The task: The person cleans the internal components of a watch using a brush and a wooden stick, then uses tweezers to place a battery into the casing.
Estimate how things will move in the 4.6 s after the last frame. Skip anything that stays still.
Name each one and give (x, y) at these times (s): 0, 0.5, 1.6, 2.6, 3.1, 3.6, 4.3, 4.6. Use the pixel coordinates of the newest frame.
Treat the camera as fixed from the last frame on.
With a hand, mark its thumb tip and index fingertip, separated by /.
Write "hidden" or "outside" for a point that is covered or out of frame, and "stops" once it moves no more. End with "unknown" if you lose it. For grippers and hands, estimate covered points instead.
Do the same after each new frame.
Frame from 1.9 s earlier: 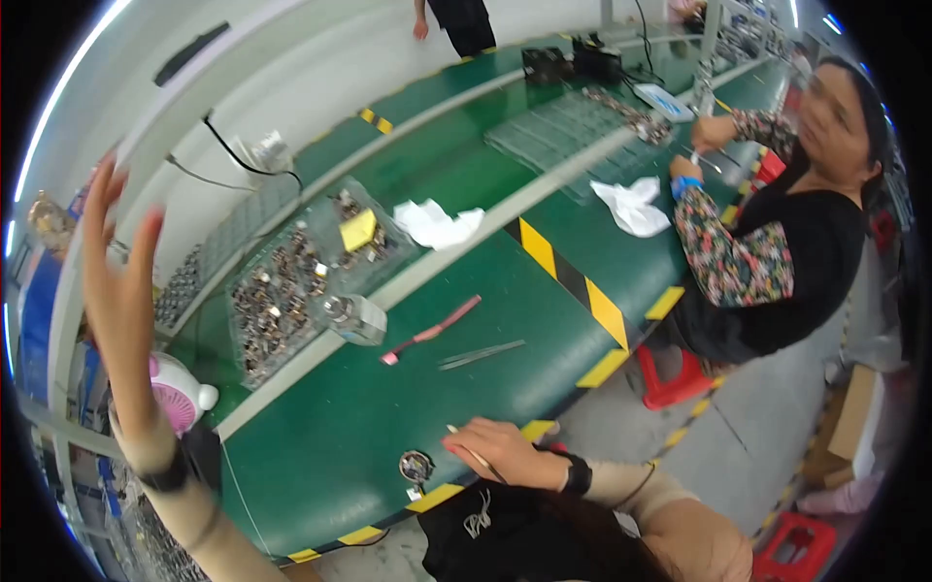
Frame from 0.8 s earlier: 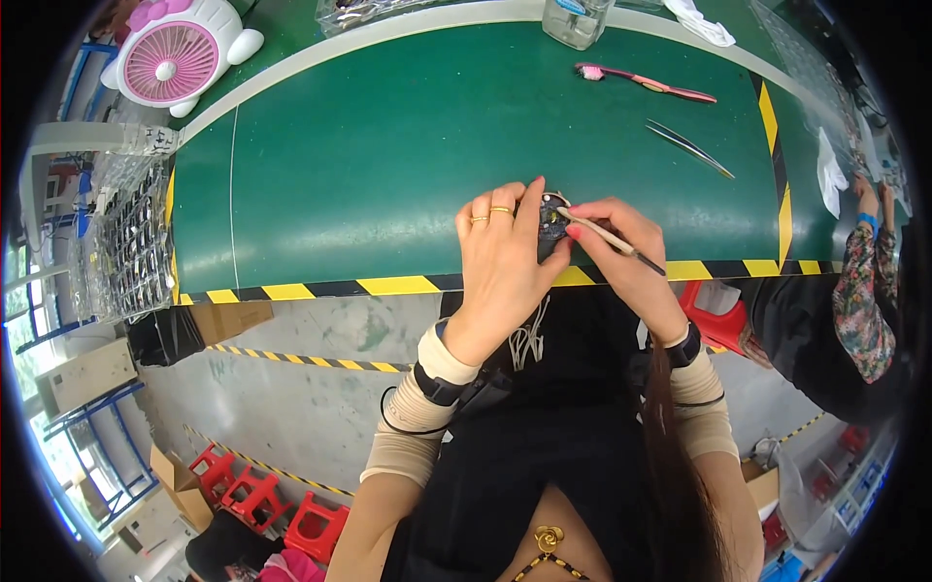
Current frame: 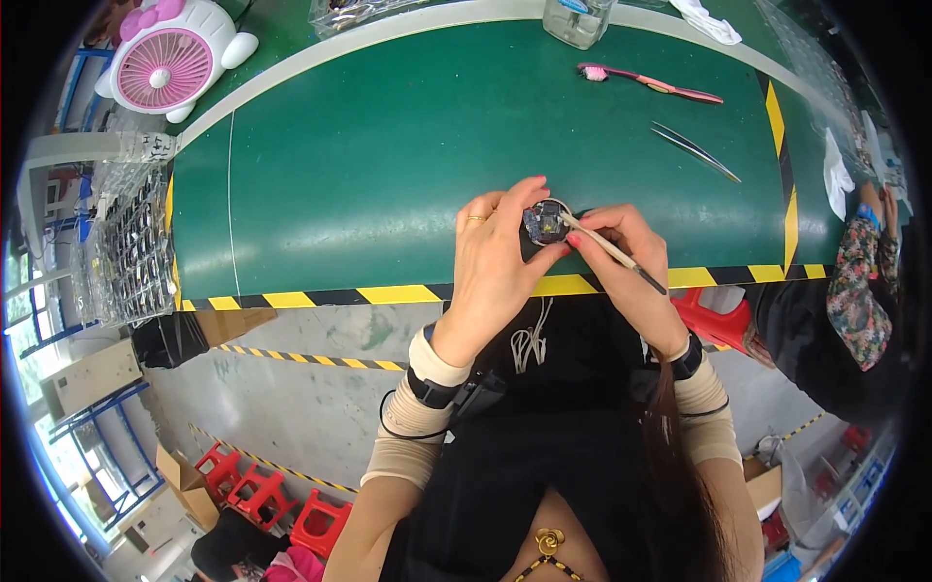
left hand: (557, 246)/(541, 181) (557, 246)/(537, 177) (559, 246)/(537, 181) (563, 244)/(539, 201) stops

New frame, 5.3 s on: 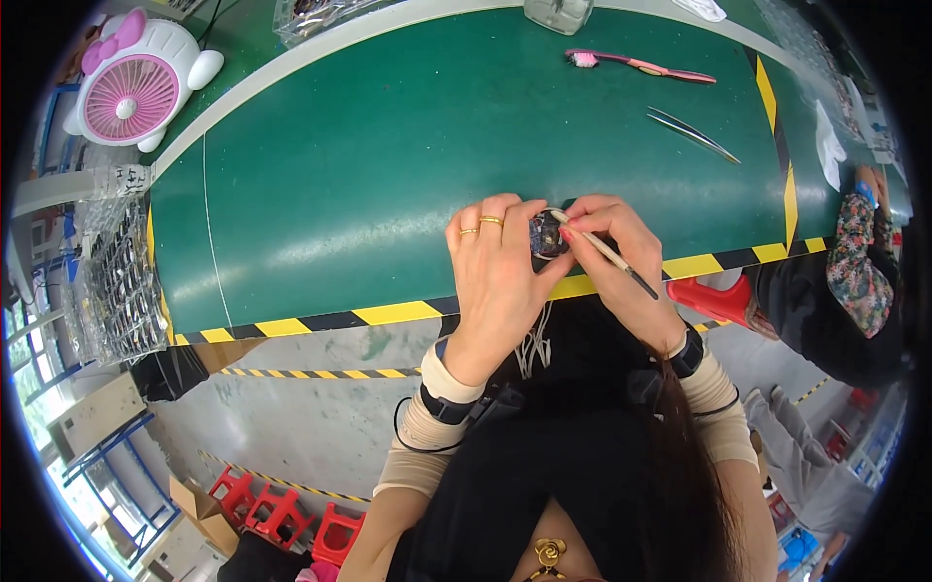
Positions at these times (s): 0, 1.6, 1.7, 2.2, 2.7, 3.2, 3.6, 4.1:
wooden stick with black end: (606, 253) (608, 259) (608, 259) (604, 258) (606, 256) (590, 271) (593, 269) (602, 266)
left hand: (559, 253)/(538, 206) (550, 243)/(521, 196) (551, 243)/(521, 196) (547, 241)/(518, 198) (555, 247)/(517, 199) (546, 263)/(545, 203) stops

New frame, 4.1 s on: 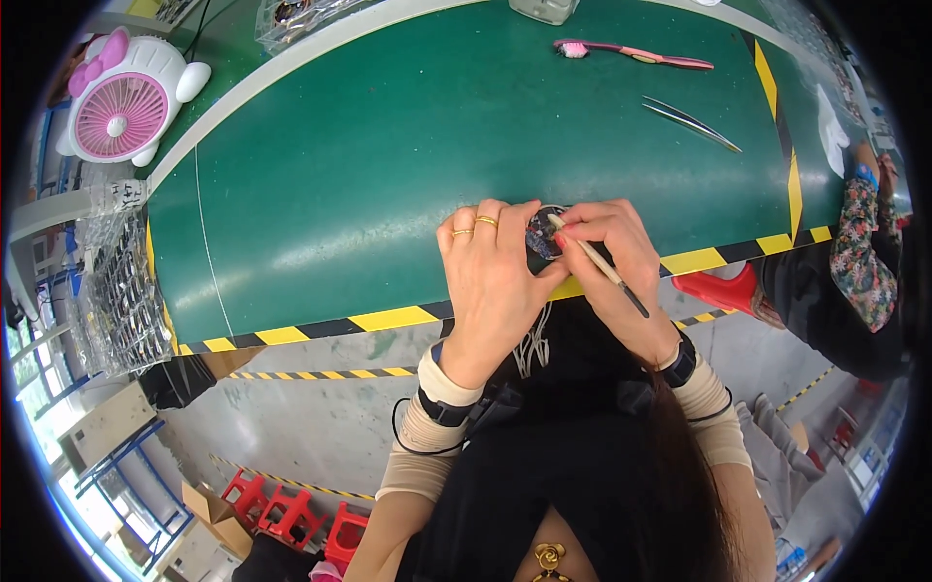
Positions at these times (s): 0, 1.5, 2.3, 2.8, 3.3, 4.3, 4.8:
left hand: (551, 252)/(535, 207) (558, 253)/(535, 210) (553, 259)/(517, 213) (556, 258)/(539, 203) (544, 238)/(531, 198) (545, 241)/(536, 201) (541, 233)/(530, 197)

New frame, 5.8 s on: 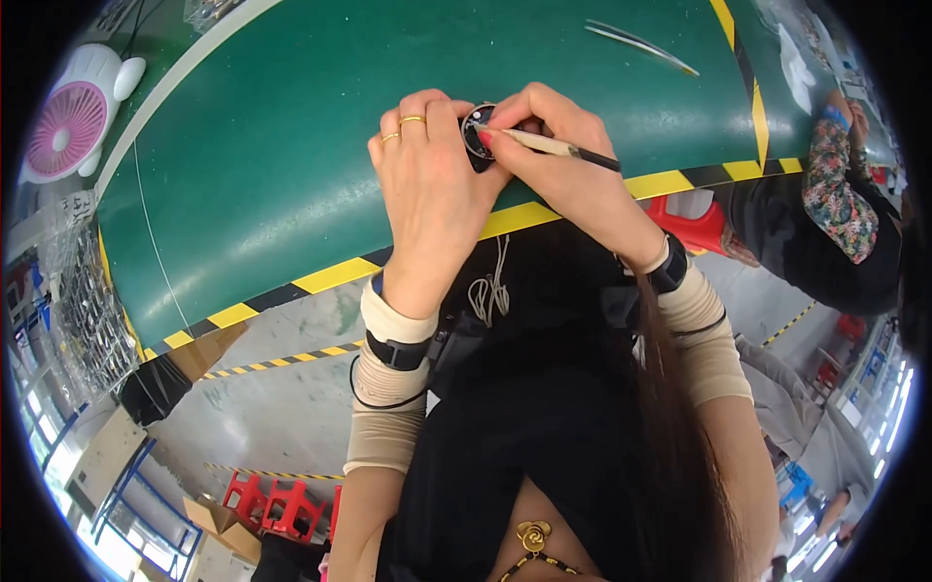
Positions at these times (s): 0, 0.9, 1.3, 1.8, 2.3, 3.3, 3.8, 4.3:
wooden stick with black end: (549, 145) (536, 116) (542, 123) (539, 122) (577, 33) (557, 38) (530, 100) outside
left hand: (491, 149)/(463, 110) (217, 576)/outside outside (704, 534)/(731, 540) (678, 291)/(699, 271) (364, 51)/(376, 61) (424, 142)/(420, 132) (610, 252)/(588, 193)
right hand: (491, 141)/(501, 134) (483, 114)/(493, 108) (494, 116)/(505, 116) (494, 114)/(505, 109) (529, 20)/(537, 29) (486, 14)/(497, 0) (461, 92)/(463, 77) outside

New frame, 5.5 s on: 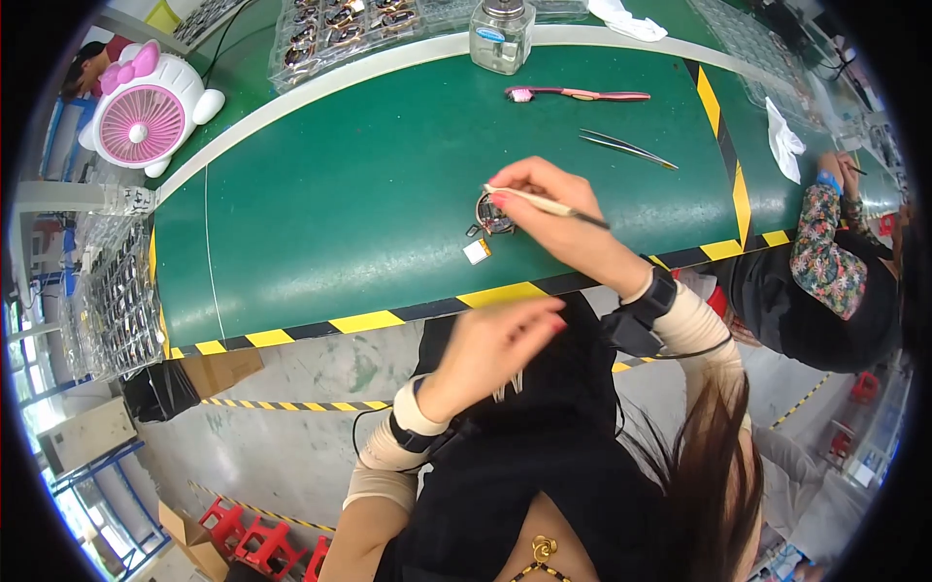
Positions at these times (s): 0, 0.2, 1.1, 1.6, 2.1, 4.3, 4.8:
wooden stick with black end: (549, 205) (563, 200) (560, 207) (555, 206) (549, 212) (557, 214) (562, 220)
left hand: (550, 332)/(548, 290) (501, 258)/(465, 205) (522, 252)/(489, 202) (520, 248)/(490, 201) (515, 248)/(490, 203) stops
right hand: (491, 204)/(493, 191) (508, 203)/(515, 197) (500, 213)/(525, 214) (498, 221)/(518, 218) (499, 225)/(513, 219) (504, 215)/(521, 211) (511, 222)/(523, 215)

